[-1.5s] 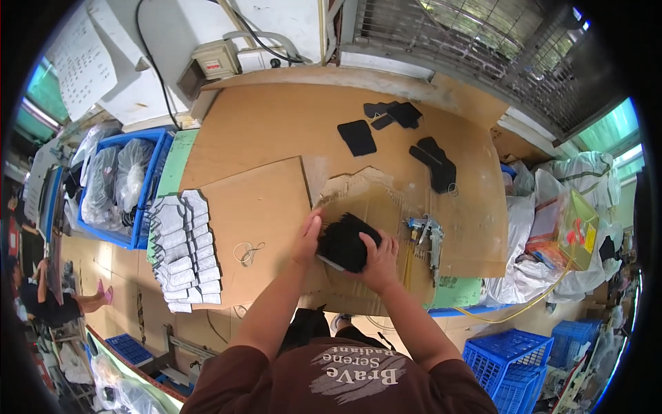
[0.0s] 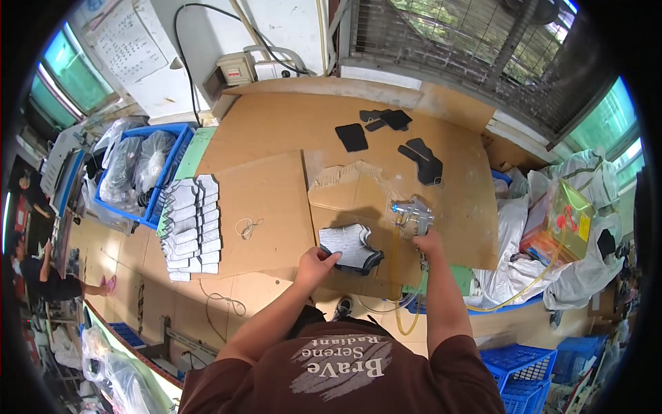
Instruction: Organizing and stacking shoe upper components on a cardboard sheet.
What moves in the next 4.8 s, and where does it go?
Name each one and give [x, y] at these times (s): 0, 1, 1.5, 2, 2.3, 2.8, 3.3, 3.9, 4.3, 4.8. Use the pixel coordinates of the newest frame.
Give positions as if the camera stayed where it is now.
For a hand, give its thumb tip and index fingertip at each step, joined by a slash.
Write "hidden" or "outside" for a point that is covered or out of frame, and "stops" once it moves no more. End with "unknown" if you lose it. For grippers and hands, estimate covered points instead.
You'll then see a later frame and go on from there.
metal spray gun with yellow hose: [416, 215] [400, 255] [391, 259] [392, 260] [377, 260] [366, 258] [363, 257] [374, 253] [386, 250] [385, 250]
grey fabric shoe piece: [348, 246] [352, 242] [350, 242] [349, 244] [346, 245] [342, 243] [343, 243] [345, 245] [349, 245] [281, 203]
left hand: [338, 255]/[326, 260] [336, 244]/[330, 245] [335, 246]/[331, 246] [329, 246]/[329, 246] [330, 249]/[327, 249] [332, 249]/[328, 250] [333, 250]/[329, 251] [333, 250]/[329, 251] [332, 251]/[329, 251] [259, 209]/[258, 210]
right hand: [413, 242]/[420, 236] [413, 276]/[403, 264] [398, 280]/[393, 270] [394, 281]/[392, 278] [376, 284]/[376, 281] [366, 281]/[365, 273] [362, 277]/[363, 273] [370, 276]/[371, 273] [383, 272]/[383, 268] [384, 280]/[382, 271]

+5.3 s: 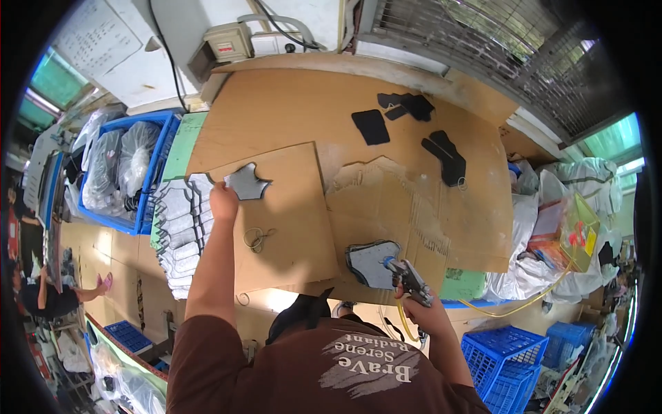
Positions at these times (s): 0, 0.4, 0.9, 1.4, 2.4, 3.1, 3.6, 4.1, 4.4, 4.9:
metal spray gun with yellow hose: [410, 280] [398, 281] [396, 279] [418, 274] [413, 276] [392, 281] [411, 275] [414, 278] [398, 279] [391, 280]
grey fabric shoe piece: [372, 262] [374, 259] [378, 261] [381, 266] [247, 192] [253, 191] stops
grey fabric shoe piece: hidden hidden hidden hidden [375, 264] [379, 260] [383, 266] [290, 215] [257, 205] [257, 205]
left hand: [234, 188]/[230, 185] [353, 259]/[346, 252] [350, 260]/[346, 250] [349, 260]/[346, 249] [220, 195]/[216, 191] [352, 261]/[347, 248] [350, 259]/[347, 247] [257, 215]/[253, 211] [226, 203]/[221, 199] [354, 266]/[350, 250]
right hand: [402, 303]/[401, 296] [390, 299]/[389, 289] [387, 294]/[387, 288] [406, 292]/[405, 287] [404, 298]/[401, 292] [384, 299]/[384, 291] [399, 293]/[399, 287] [404, 298]/[401, 293] [391, 300]/[389, 292] [383, 296]/[383, 288]

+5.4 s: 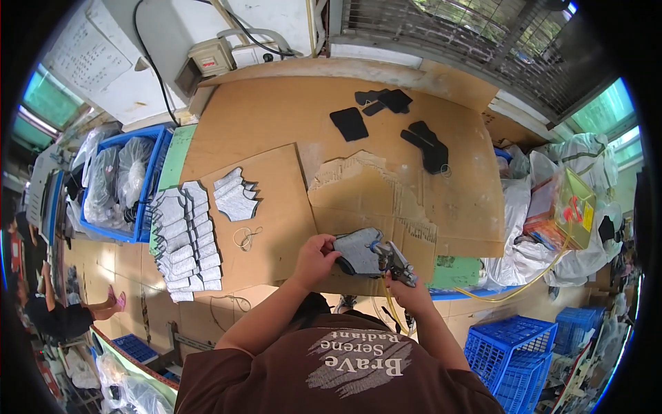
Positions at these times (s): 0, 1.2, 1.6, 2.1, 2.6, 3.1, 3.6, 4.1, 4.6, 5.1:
metal spray gun with yellow hose: [397, 263] [378, 269] [382, 267] [399, 263] [385, 271] [377, 268] [395, 263] [396, 266] [381, 269] [385, 266]
grey fabric shoe piece: [358, 250] [231, 209] stops
grey fabric shoe piece: hidden [359, 248] [358, 248] [355, 249] [233, 220] stops
grey fabric shoe piece: hidden hidden hidden hidden [356, 249] [357, 247] [357, 251] [262, 234] [237, 232] [237, 232]
left hand: [338, 255]/[333, 242] [331, 256]/[327, 237] [340, 257]/[335, 240] [330, 251]/[327, 241] [227, 227]/[221, 220] [338, 255]/[331, 239] [337, 253]/[331, 240] [243, 236]/[241, 230] [325, 251]/[321, 236] [340, 254]/[337, 237]
right hand: [386, 282]/[386, 279] [373, 289]/[370, 282] [375, 286]/[374, 279] [390, 283]/[388, 279] [379, 291]/[376, 283] [371, 286]/[370, 279] [386, 282]/[384, 277] [390, 287]/[385, 281] [377, 289]/[373, 281] [379, 285]/[376, 278]

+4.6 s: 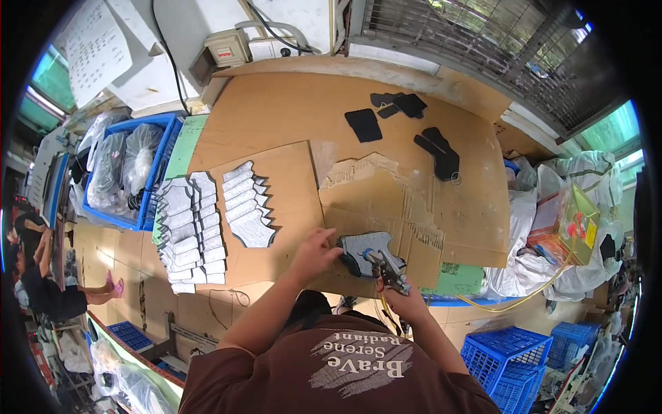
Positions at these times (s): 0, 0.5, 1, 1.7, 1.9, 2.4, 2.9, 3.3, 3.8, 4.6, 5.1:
metal spray gun with yellow hose: [389, 272] [393, 269] [408, 269] [387, 274] [386, 271] [398, 268] [399, 273] [385, 274] [384, 272] [401, 271] [390, 271]
grey fabric shoe piece: [366, 249] [368, 251] [369, 253] [253, 235] stops
grey fabric shoe piece: hidden hidden hidden [366, 250] [366, 250] [366, 252] [324, 247] [261, 253] [254, 244] stops
grey fabric shoe piece: hidden hidden hidden hidden hidden hidden [368, 252] [368, 252] [368, 249] [301, 252] [270, 266]
left hand: [334, 250]/[330, 236] [348, 254]/[347, 237] [343, 247]/[342, 237] [272, 237]/[271, 229] [340, 252]/[338, 233] [346, 253]/[346, 236] [293, 243]/[295, 239] [245, 244]/[241, 234] [346, 257]/[344, 236] [277, 252]/[275, 242] [258, 253]/[254, 242]
right hand: [383, 292]/[380, 284] [385, 289]/[383, 281] [400, 287]/[398, 284] [383, 293]/[381, 287] [381, 291]/[379, 285] [391, 288]/[389, 282] [391, 292]/[389, 286] [382, 294]/[379, 288] [380, 291]/[378, 285] [395, 290]/[392, 286] [386, 291]/[384, 285]

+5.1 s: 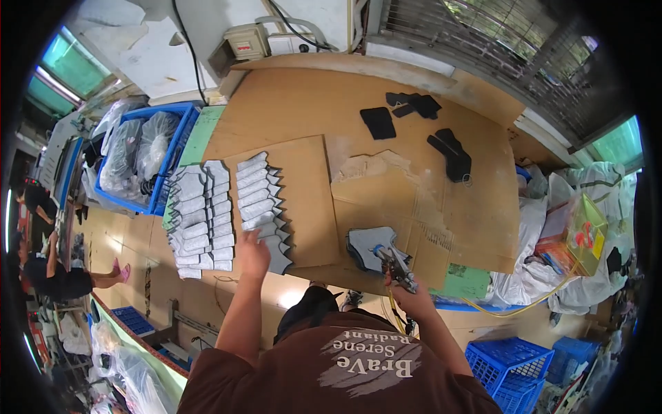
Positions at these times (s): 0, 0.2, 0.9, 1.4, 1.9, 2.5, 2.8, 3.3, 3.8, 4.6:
metal spray gun with yellow hose: [396, 268] [393, 268] [404, 266] [410, 271] [392, 275] [385, 269] [401, 271] [407, 274] [408, 278] [427, 280]
grey fabric shoe piece: [372, 246] [372, 246] [374, 247] [332, 192] [313, 144] stops
grey fabric shoe piece: hidden hidden hidden [372, 250] [372, 250] [376, 246] [374, 247] [340, 206] [308, 169] [352, 201]
left hand: [267, 244]/[263, 232] [338, 245]/[334, 230] [354, 247]/[350, 233] [300, 194]/[299, 191] [303, 184]/[301, 178] [353, 248]/[354, 231] [353, 248]/[354, 232] [312, 196]/[314, 194] [280, 163]/[281, 165] [314, 192]/[315, 194]
right hand: [391, 289]/[389, 282] [386, 289]/[385, 282] [396, 285]/[395, 278] [399, 288]/[397, 281] [388, 295]/[385, 284] [379, 286]/[377, 279] [392, 288]/[390, 281] [395, 290]/[395, 284] [398, 296]/[395, 288] [413, 300]/[412, 285]

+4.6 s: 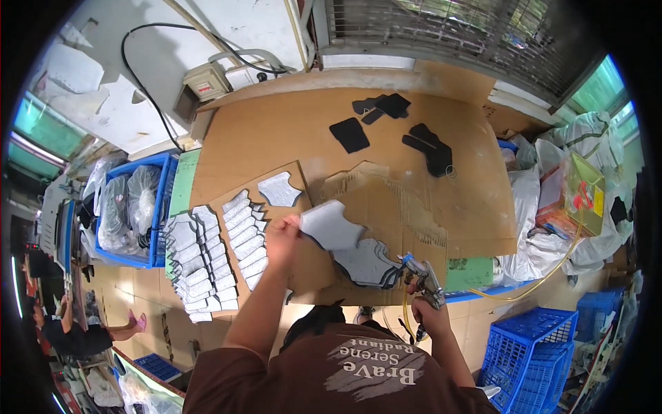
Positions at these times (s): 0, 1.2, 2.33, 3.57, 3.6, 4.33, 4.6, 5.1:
metal spray gun with yellow hose: [426, 282] [386, 284] [405, 274] [379, 284] [380, 284] [388, 285] [383, 284] [398, 283]
grey fabric shoe piece: [331, 227] [276, 197] stops
grey fabric shoe piece: [367, 262] [368, 263] [365, 264] [280, 208] stops
grey fabric shoe piece: hidden hidden hidden [370, 260] [370, 260] [369, 259] [368, 259] [283, 217]
left hand: [297, 220]/[299, 222] [339, 261]/[338, 255] [339, 259]/[338, 256] [345, 269]/[339, 257] [345, 268]/[340, 257] [341, 264]/[339, 254] [337, 260]/[337, 252] [255, 213]/[257, 209]
right hand: [416, 305]/[412, 290] [385, 304]/[382, 296] [398, 292]/[395, 287] [377, 301]/[375, 294] [377, 301]/[376, 293] [384, 301]/[383, 296] [380, 303]/[379, 296] [393, 304]/[391, 296]

